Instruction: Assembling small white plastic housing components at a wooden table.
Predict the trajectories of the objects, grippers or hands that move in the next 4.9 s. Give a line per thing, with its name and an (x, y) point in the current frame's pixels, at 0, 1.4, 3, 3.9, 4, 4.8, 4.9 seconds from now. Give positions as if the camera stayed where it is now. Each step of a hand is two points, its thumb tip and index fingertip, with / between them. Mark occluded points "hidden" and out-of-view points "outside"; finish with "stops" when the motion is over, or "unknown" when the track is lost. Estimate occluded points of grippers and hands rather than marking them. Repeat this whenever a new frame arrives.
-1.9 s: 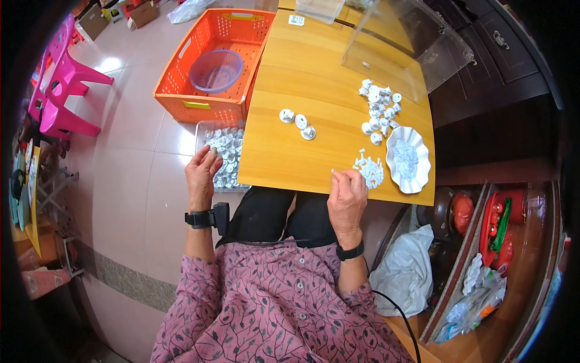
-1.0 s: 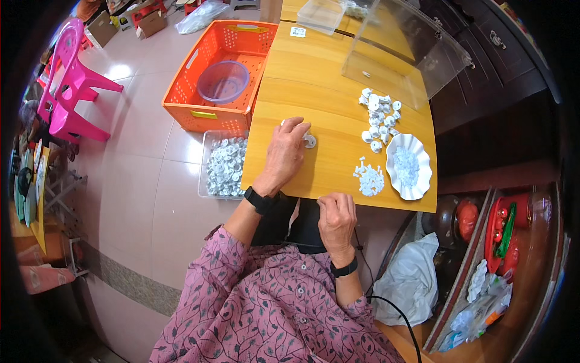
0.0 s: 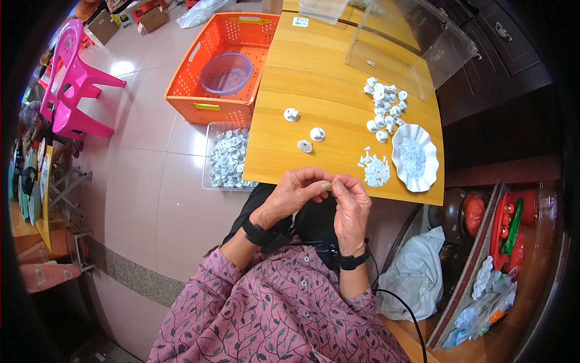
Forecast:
white round plastic housing: (304, 146) (308, 150) (323, 181) stops
left hand: (327, 183)/(330, 183) (301, 154)/(305, 139) (317, 186)/(325, 172) (317, 184)/(324, 172) (317, 184)/(324, 172) (319, 190)/(326, 175) (319, 188)/(326, 174)
right hand: (339, 181)/(338, 178) (325, 189)/(329, 191) (332, 186)/(336, 186) (331, 188)/(335, 188) stops

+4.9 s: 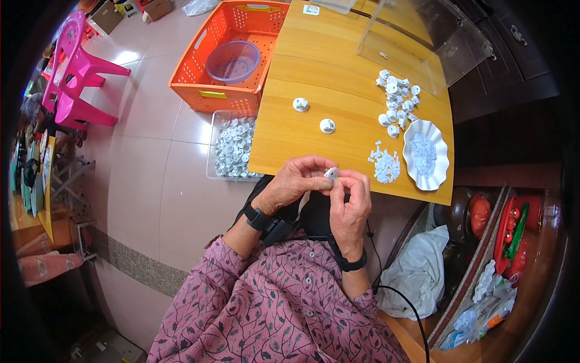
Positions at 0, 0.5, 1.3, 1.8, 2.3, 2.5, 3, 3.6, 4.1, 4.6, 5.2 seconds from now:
white round plastic housing: (331, 173) (330, 173) (330, 173) (330, 174) (324, 174) (318, 171) hidden hidden hidden hidden hidden
white round plastic housing: (327, 125) (327, 125) (327, 125) (327, 125) (327, 125) (327, 125) (327, 125) (327, 125) (326, 132) (321, 142) (322, 144)
left hand: (328, 183)/(335, 168) (326, 183)/(334, 169) (327, 182)/(334, 168) (327, 182)/(333, 168) (319, 182)/(327, 165) (311, 178)/(319, 159) (227, 133)/(224, 126) (313, 130)/(315, 114) (323, 136)/(329, 125) (318, 147)/(317, 134) (319, 148)/(321, 136)
right hand: (336, 182)/(341, 181) (336, 181)/(340, 182) (337, 181)/(339, 183) (338, 181)/(339, 183) (335, 179)/(334, 180) (335, 177)/(334, 176) (332, 179)/(333, 180) (354, 177)/(356, 176) (372, 173)/(375, 160) (365, 170)/(365, 160) (353, 178)/(355, 166)

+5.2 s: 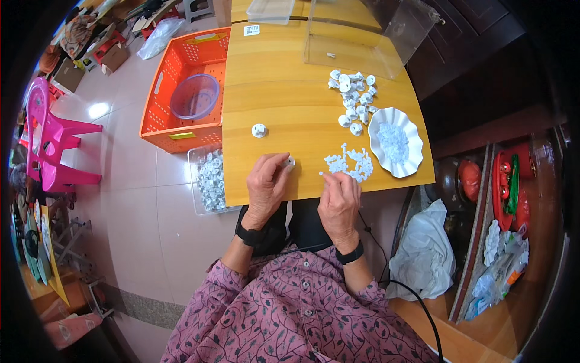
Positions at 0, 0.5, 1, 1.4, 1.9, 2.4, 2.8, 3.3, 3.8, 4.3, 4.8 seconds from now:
white round plastic housing: (289, 162) (290, 163) (291, 163) (293, 164) (291, 164) (302, 179) stops
tiny white plastic pin: (321, 173) (312, 182) (315, 184) (318, 186) (322, 188) (311, 183) (307, 187) hidden hidden hidden hidden
left hand: (288, 167)/(286, 155) (289, 169)/(287, 157) (288, 167)/(287, 156) (290, 168)/(288, 157) (289, 169)/(287, 158) (291, 179)/(298, 168) (289, 179)/(298, 168) (289, 182)/(297, 170) stops
right hand: (328, 186)/(327, 174) (307, 203)/(315, 185) (314, 202)/(313, 200) (324, 192)/(326, 191) (324, 188)/(324, 187) (318, 184)/(316, 182) (311, 188)/(314, 187) stops

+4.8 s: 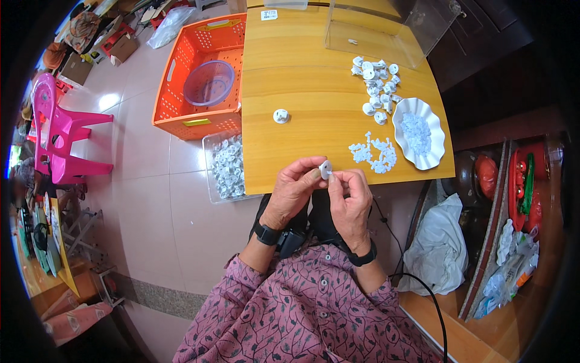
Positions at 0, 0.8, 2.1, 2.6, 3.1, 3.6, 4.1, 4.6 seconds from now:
white round plastic housing: (325, 170) (326, 171) (325, 170) (326, 170) (272, 156) hidden hidden hidden
white round plastic housing: (281, 116) (281, 116) (281, 116) (281, 116) (281, 116) (281, 116) (278, 119) (311, 148)
left hand: (315, 172)/(322, 159) (317, 172)/(324, 161) (316, 172)/(324, 160) (317, 172)/(325, 159) (267, 160)/(270, 147) (226, 144)/(222, 139) (291, 128)/(288, 112) (310, 151)/(306, 142)
right hand: (332, 177)/(336, 177) (333, 177)/(335, 179) (332, 174)/(331, 179) (335, 175)/(331, 176) (331, 178)/(331, 179) (325, 181)/(328, 182) (339, 178)/(342, 178) (364, 169)/(365, 162)

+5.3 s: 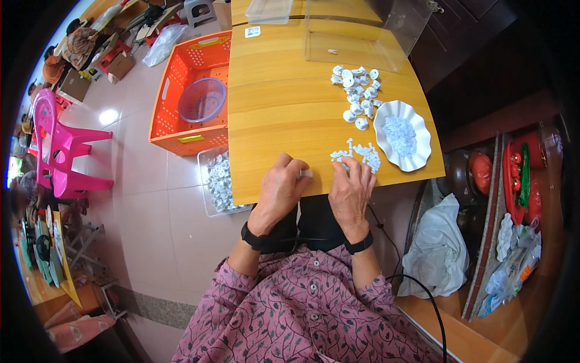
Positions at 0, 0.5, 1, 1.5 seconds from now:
left hand: (308, 176)/(303, 168) (302, 174)/(302, 168) (302, 177)/(301, 169) (295, 173)/(299, 164)
right hand: (339, 175)/(338, 163) (337, 179)/(337, 173) (341, 183)/(340, 175) (336, 193)/(338, 176)

